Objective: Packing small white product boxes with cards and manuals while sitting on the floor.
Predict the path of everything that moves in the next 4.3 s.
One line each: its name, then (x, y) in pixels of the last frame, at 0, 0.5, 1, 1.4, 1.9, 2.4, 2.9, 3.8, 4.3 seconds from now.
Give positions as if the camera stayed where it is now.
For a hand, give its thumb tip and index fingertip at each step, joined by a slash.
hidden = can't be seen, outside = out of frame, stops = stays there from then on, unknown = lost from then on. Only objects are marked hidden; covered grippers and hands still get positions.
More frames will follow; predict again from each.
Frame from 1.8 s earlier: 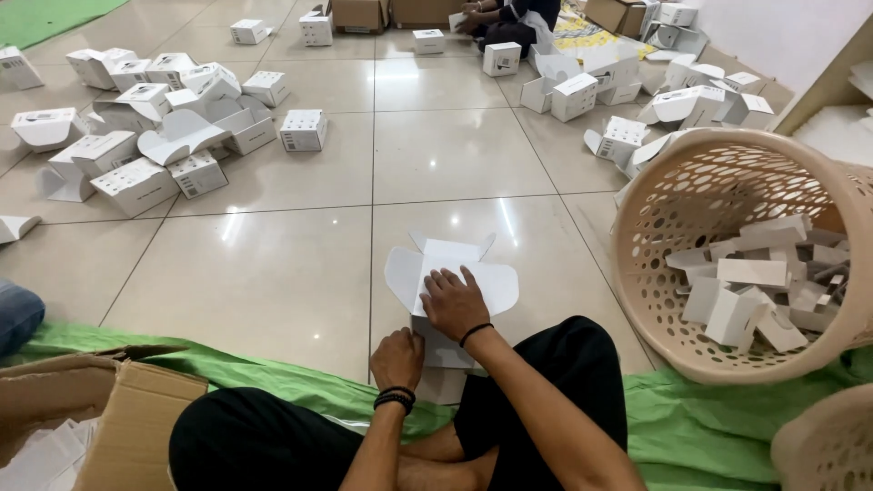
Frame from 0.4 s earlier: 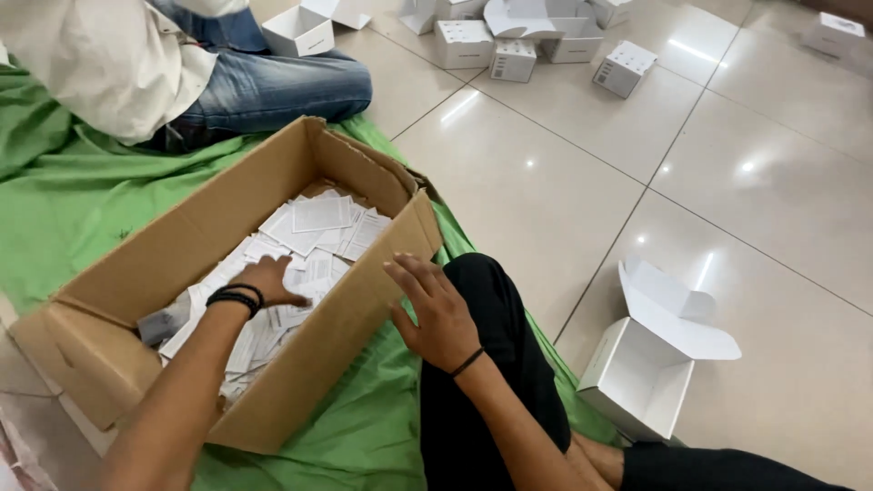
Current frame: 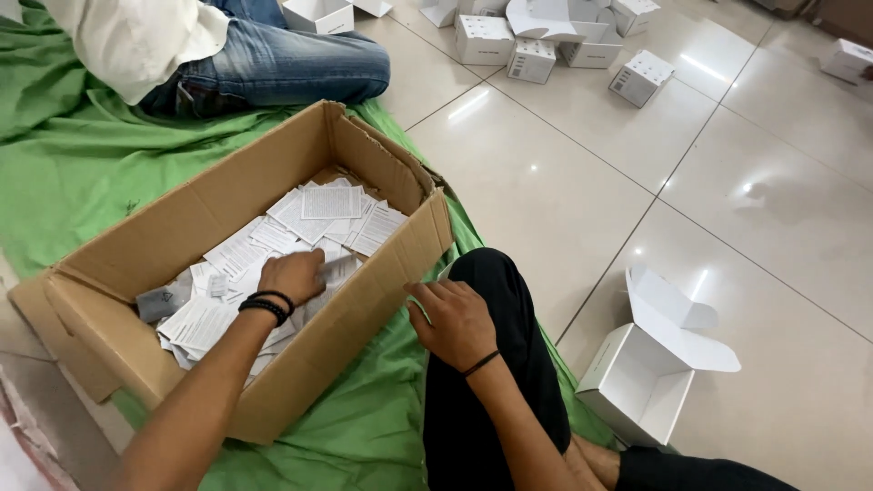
white product box with hinged lid: (641, 374) (641, 374) (641, 374) (641, 374) (641, 374) (641, 374) (641, 374) (641, 374) (644, 355)
bunch of white printed cards and manuals: hidden (428, 264) (424, 266) (424, 264) (434, 260) (430, 264) (436, 279) (585, 276) (678, 330)
left hand: (320, 284)/(316, 270) (400, 282)/(384, 243) (302, 258)/(305, 249) (339, 206)/(331, 212) (407, 223)/(425, 231) (301, 299)/(315, 270) (302, 274)/(311, 252) (555, 239)/(557, 237) (648, 323)/(662, 297)
right hand: (410, 304)/(408, 288) (431, 265)/(423, 257) (430, 267)/(421, 261) (431, 262)/(420, 255) (435, 263)/(427, 247) (442, 263)/(430, 253) (452, 280)/(436, 265) (582, 270)/(576, 255) (666, 323)/(666, 315)

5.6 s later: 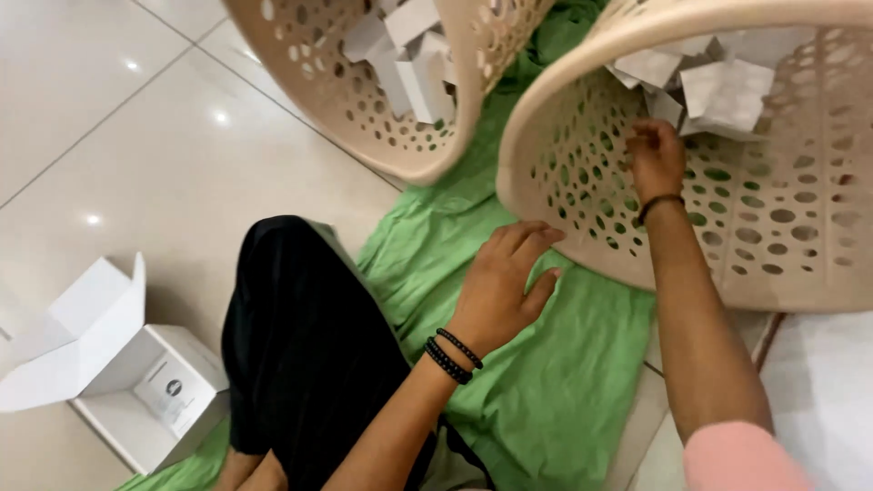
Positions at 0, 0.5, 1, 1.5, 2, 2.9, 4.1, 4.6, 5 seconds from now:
white cardboard tray insert with round hole: (649, 64) (680, 89) (433, 250) (151, 197) (215, 234) (104, 310) (191, 249) (57, 358) (25, 427)
folded white cardboard insert: (426, 86) (426, 86) (426, 86) (426, 86) (419, 72) outside outside outside hidden
left hand: (556, 272)/(559, 236) (541, 267)/(542, 240) (439, 294)/(376, 207) (150, 207)/(139, 200) (213, 266)/(181, 260) outside (46, 422)/(18, 408) (130, 400)/(71, 391) (75, 438)/outside
right hand: (633, 136)/(634, 124) (687, 113)/(688, 102) (511, 233)/(506, 216) (367, 99)/(375, 72) (410, 111)/(428, 91) (94, 355)/(72, 378) (208, 274)/(204, 208) (94, 342)/(128, 306) (102, 345)/(112, 314)

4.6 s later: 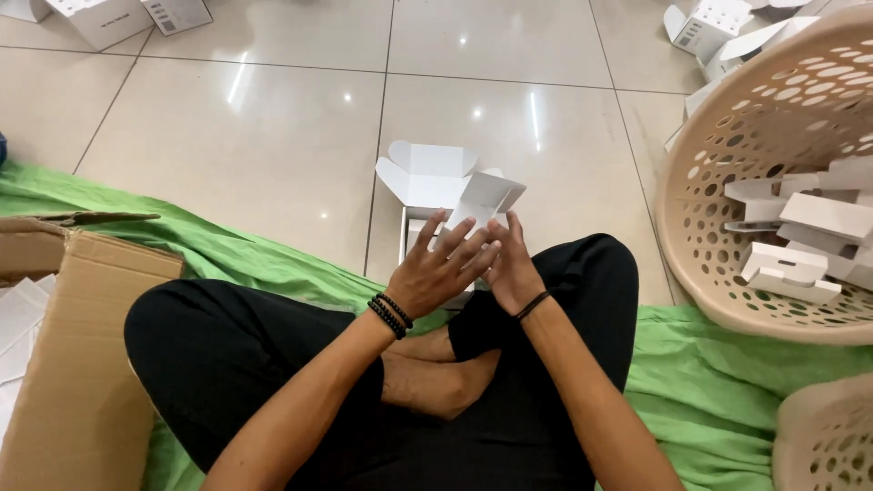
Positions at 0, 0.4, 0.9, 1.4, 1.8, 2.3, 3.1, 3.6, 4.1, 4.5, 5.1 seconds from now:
white product box with hinged lid: (428, 229) (428, 229) (437, 248) (438, 252) (432, 251) (434, 250) (423, 256) (430, 261) (424, 234) (432, 232) (429, 221)
white cardboard tray insert with round hole: (482, 209) (461, 232) (437, 248) (432, 255) (420, 255) (424, 260) (418, 264) (422, 246) (422, 246) (422, 246) hidden
left hand: (478, 267)/(496, 238) (447, 259)/(424, 190) (423, 253)/(405, 198) (416, 260)/(407, 205) (403, 235)/(403, 213) (422, 268)/(418, 249) (443, 290)/(446, 286) (420, 232)/(409, 210) (350, 135)/(383, 144) (339, 171)/(384, 174) (412, 234)/(409, 215)
right hand: (506, 220)/(497, 210) (501, 224)/(492, 207) (458, 255)/(471, 216) (458, 270)/(478, 221) (449, 270)/(475, 219) (455, 281)/(471, 228) (462, 286)/(462, 234) (455, 253)/(473, 228) (488, 128)/(454, 140) (538, 180)/(483, 177) (453, 240)/(454, 207)

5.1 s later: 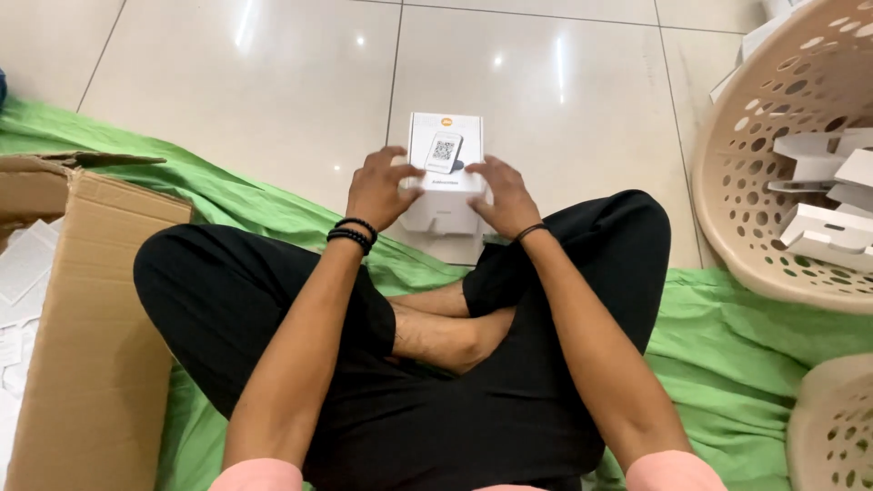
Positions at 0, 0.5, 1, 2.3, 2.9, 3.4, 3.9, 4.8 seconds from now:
white product box with hinged lid: (445, 175) (459, 157) (454, 176) (457, 176) (466, 116) (469, 121) hidden hidden
left hand: (427, 188)/(423, 168) (406, 139)/(418, 130) (419, 160)/(411, 148) (418, 173)/(416, 164) (431, 153)/(424, 114) (419, 189)/(395, 149) (418, 182)/(397, 142) (450, 133)/(438, 121)
right hand: (469, 196)/(472, 161) (515, 159)/(511, 136) (499, 165)/(503, 140) (506, 163)/(503, 157) (495, 172)/(512, 119) (477, 198)/(449, 178) (499, 113)/(497, 82) (518, 174)/(505, 157)

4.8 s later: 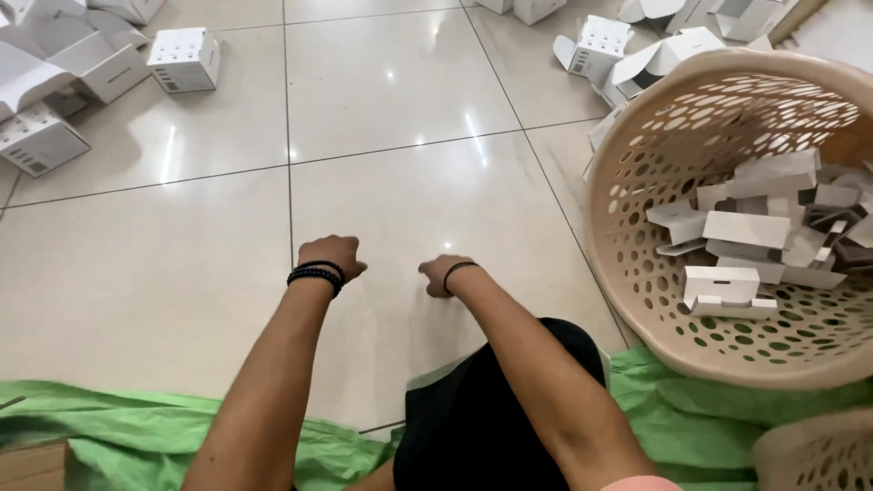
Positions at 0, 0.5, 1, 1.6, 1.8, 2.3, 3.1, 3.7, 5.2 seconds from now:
white product box with hinged lid: (614, 130) (614, 130) (649, 107) (423, 216) (386, 287) (382, 336) (381, 342) (368, 401) (368, 401)
left hand: (361, 269)/(348, 258) (461, 253)/(439, 212) (471, 253)/(446, 212) (355, 257)/(354, 257) (332, 274)/(341, 267) (421, 337)/(409, 294) (382, 339)/(360, 301) outside outside
right hand: (437, 287)/(423, 270) (580, 144)/(579, 111) (620, 155)/(599, 119) (451, 255)/(474, 191) (448, 275)/(446, 235) (408, 299)/(436, 267) (409, 307)/(406, 287) outside outside

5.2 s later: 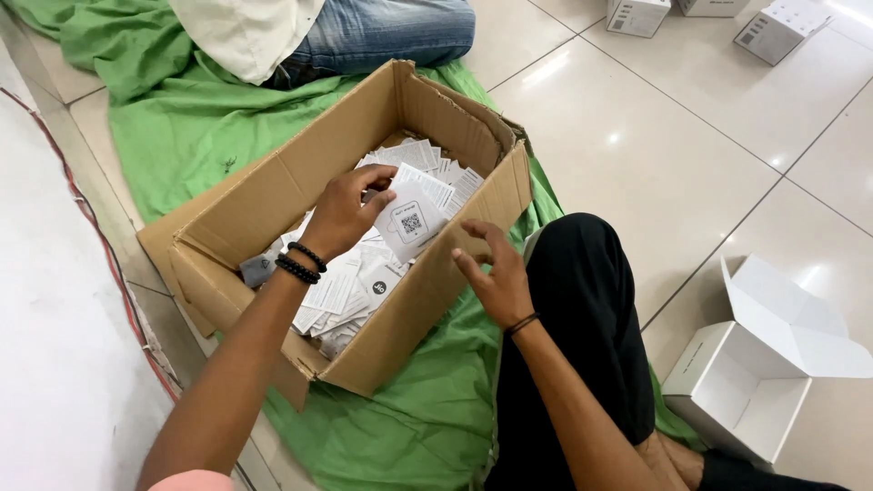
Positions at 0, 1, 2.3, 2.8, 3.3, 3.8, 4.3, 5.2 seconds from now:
white product box with hinged lid: (743, 385) (743, 385) (743, 385) (743, 385) (743, 385) (743, 385) (743, 385) (751, 362)
bunch of white printed cards and manuals: (411, 221) (439, 207) (444, 203) (446, 204) (450, 222) (457, 222) (582, 229) (733, 355)
white card with QR code: hidden hidden (389, 217) (381, 253) (381, 253) (381, 253) hidden hidden
left hand: (390, 194)/(390, 173) (372, 193)/(368, 184) (384, 192)/(390, 195) (359, 180)/(370, 180) (345, 206)/(344, 203) (295, 265)/(296, 248) (529, 212)/(499, 193) (714, 333)/(716, 308)
right hand: (457, 252)/(467, 222) (466, 210)/(471, 198) (469, 207)/(470, 200) (470, 207)/(472, 199) (468, 214)/(466, 199) (477, 216)/(473, 203) (610, 212)/(601, 208) (742, 357)/(764, 346)

